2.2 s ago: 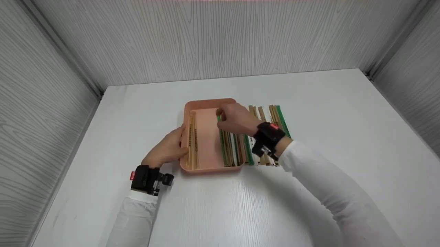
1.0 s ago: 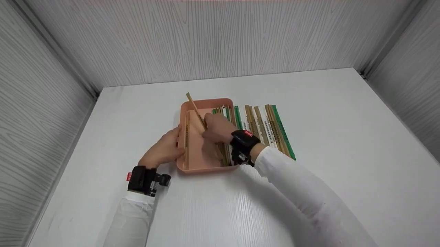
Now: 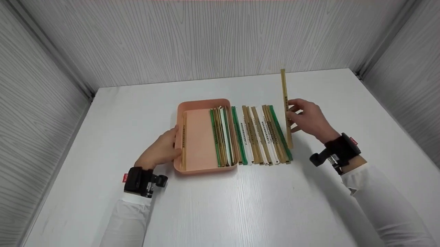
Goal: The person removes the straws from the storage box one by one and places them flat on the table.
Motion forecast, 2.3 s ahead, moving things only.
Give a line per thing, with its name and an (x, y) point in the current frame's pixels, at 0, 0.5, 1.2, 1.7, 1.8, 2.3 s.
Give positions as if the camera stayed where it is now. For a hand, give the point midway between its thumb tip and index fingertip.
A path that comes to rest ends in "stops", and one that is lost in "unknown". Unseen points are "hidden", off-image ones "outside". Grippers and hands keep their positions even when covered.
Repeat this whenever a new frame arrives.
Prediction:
brown paper-wrapped straw: (287, 109) (290, 129) (284, 132) (284, 132) (284, 132) hidden
right hand: (282, 105) (285, 123) (281, 126) (281, 126) (281, 126) (252, 107)

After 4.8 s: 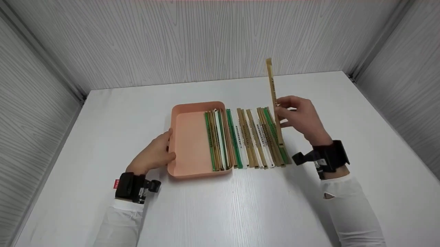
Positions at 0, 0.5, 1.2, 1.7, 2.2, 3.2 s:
brown paper-wrapped straw: (275, 103) (288, 126) (284, 133) stops
right hand: (271, 102) (284, 120) (282, 129) (280, 130) (281, 126) (203, 129)

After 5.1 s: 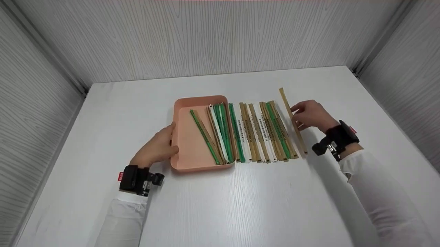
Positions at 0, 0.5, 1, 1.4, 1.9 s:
brown paper-wrapped straw: (294, 121) (289, 128) (287, 130) (287, 130) hidden
right hand: (287, 111) (285, 119) (282, 120) (282, 120) (249, 102)

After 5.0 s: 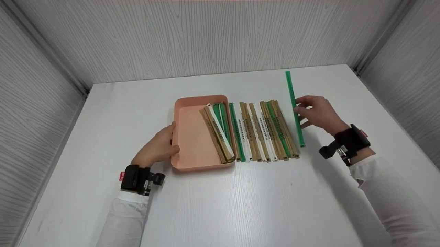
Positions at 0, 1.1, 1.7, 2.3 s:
green paper-wrapped straw: (295, 109) (292, 129) (290, 129) hidden
right hand: (290, 103) (288, 121) (286, 122) (248, 104)

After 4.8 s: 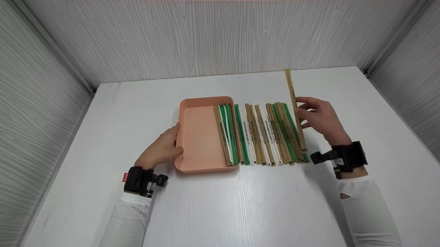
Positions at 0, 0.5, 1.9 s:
brown paper-wrapped straw: (296, 111) (304, 127) (300, 133)
right hand: (291, 99) (299, 117) (295, 118)

